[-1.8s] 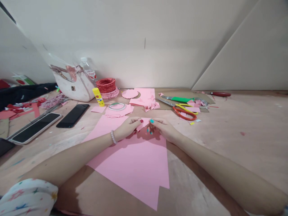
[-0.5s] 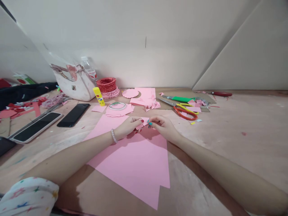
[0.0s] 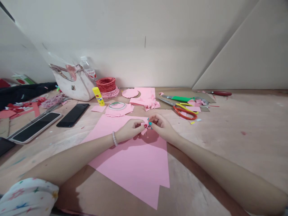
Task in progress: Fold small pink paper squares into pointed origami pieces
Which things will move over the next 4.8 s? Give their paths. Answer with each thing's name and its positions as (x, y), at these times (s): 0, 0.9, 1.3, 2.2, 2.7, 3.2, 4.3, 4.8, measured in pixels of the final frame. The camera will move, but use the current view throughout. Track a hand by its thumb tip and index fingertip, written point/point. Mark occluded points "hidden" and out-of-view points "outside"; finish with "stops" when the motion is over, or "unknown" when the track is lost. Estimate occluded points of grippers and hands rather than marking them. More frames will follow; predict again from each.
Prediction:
left hand: (148, 126)/(145, 133) (148, 125)/(148, 133) (150, 128)/(148, 134) (147, 123)/(144, 125) (146, 121)/(144, 124) (146, 120)/(142, 123) (142, 122)/(143, 125) (146, 122)/(144, 127)
right hand: (150, 123)/(149, 122) (148, 124)/(147, 120) (150, 123)/(145, 119) (148, 124)/(145, 118) (150, 122)/(146, 116) (150, 119)/(147, 119) (150, 128)/(149, 133) (152, 126)/(146, 127)

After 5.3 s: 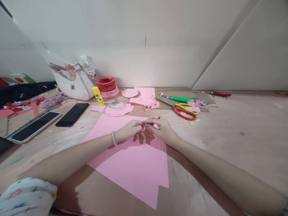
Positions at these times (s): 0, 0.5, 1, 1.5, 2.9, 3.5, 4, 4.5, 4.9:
small pink folded paper piece: (145, 126) (146, 125) (147, 124) (147, 126) (147, 129) (161, 106) (164, 105) stops
small pink paper square: hidden hidden hidden hidden hidden hidden hidden (142, 120) (147, 124)
left hand: (143, 131)/(149, 131) (147, 131)/(152, 128) (146, 129)/(147, 136) (144, 134)/(144, 138) (148, 132)/(144, 140) (143, 123)/(142, 128) unknown
right hand: (149, 124)/(143, 124) (147, 123)/(147, 122) (149, 121)/(150, 120) (148, 123)/(148, 122) (145, 127)/(147, 130) (156, 114)/(158, 100) (154, 120)/(148, 117) (152, 121)/(146, 118) (147, 120)/(147, 115)

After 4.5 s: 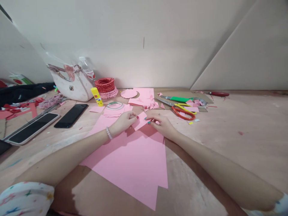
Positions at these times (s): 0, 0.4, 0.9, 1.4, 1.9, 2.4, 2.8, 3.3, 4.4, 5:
small pink paper square: (141, 121) (145, 124) (148, 128) (149, 131) (149, 131) (150, 131) (148, 127) (148, 133) (145, 130) (145, 124)
left hand: (138, 118)/(138, 119) (144, 123)/(145, 123) (143, 127)/(145, 133) (145, 127)/(142, 137) (145, 127)/(143, 137) (145, 127)/(143, 139) (142, 124)/(141, 134) (144, 127)/(139, 136) (143, 126)/(140, 135) (140, 119)/(136, 128)
right hand: (151, 121)/(145, 119) (146, 121)/(146, 116) (146, 121)/(144, 118) (145, 122)/(142, 120) (145, 123)/(142, 120) (146, 120)/(145, 124) (147, 121)/(144, 122) (146, 128)/(144, 130) (151, 129)/(150, 132) (155, 125)/(156, 128)

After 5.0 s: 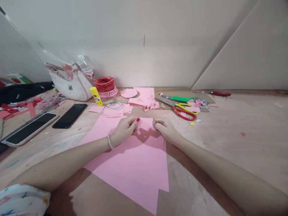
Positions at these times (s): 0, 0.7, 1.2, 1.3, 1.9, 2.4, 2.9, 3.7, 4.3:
small pink paper square: (146, 125) (144, 132) (145, 129) (145, 130) (145, 129) (144, 128) (145, 131) (146, 141) (146, 143)
left hand: (140, 120)/(137, 129) (142, 129)/(145, 135) (140, 132)/(144, 136) (141, 131)/(143, 136) (141, 128)/(141, 136) (141, 126)/(141, 135) (143, 130)/(140, 140) (139, 136)/(139, 140) (138, 139)/(141, 142)
right hand: (155, 126)/(157, 129) (147, 130)/(147, 131) (147, 126)/(147, 125) (146, 126)/(147, 125) (146, 125)/(146, 125) (145, 126)/(145, 126) (145, 128)/(146, 131) (146, 142)/(147, 133) (145, 144)/(147, 135)

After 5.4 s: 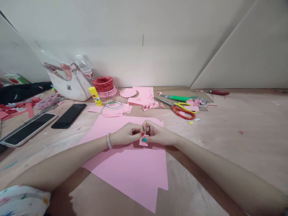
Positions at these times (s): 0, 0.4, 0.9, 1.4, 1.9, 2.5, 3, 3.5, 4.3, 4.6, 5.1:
small pink paper square: (144, 140) (144, 131) (146, 130) (146, 130) (145, 132) (146, 130) (144, 128) (144, 132) (142, 132) stops
left hand: (142, 134)/(138, 138) (141, 133)/(143, 139) (144, 131)/(137, 139) (142, 129)/(141, 137) (143, 129)/(139, 135) (144, 128)/(141, 136) (139, 129)/(140, 135) (142, 131)/(144, 135) (138, 130)/(141, 136) (137, 130)/(139, 135) (139, 130)/(138, 135)
right hand: (143, 140)/(146, 132) (144, 128)/(146, 125) (146, 124)/(146, 129) (146, 123)/(145, 127) (145, 124)/(145, 128) (146, 122)/(143, 124) (147, 121)/(144, 124) (146, 123)/(144, 127) (145, 126)/(143, 127) (147, 129)/(143, 129) (144, 128)/(143, 129)

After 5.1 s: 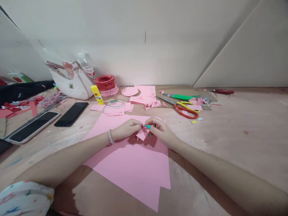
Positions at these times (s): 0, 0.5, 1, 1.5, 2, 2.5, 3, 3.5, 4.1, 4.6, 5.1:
small pink paper square: (144, 133) (145, 133) (145, 134) (146, 134) (146, 134) (146, 135) (146, 132) (145, 131) (148, 132) (148, 135) (147, 122)
left hand: (141, 129)/(140, 134) (140, 130)/(140, 133) (140, 130)/(141, 134) (144, 130)/(141, 136) (142, 132)/(140, 137) (142, 132)/(140, 137) (142, 129)/(140, 135) (142, 124)/(139, 133) (146, 130)/(143, 135) (144, 131)/(141, 137) (144, 121)/(143, 129)
right hand: (147, 127)/(145, 128) (150, 131)/(145, 127) (150, 131)/(146, 129) (151, 131)/(146, 128) (152, 131)/(147, 128) (148, 130)/(147, 127) (148, 123)/(148, 122) (147, 125)/(148, 122) (148, 126)/(146, 124) (147, 126)/(144, 122) (151, 125)/(144, 120)

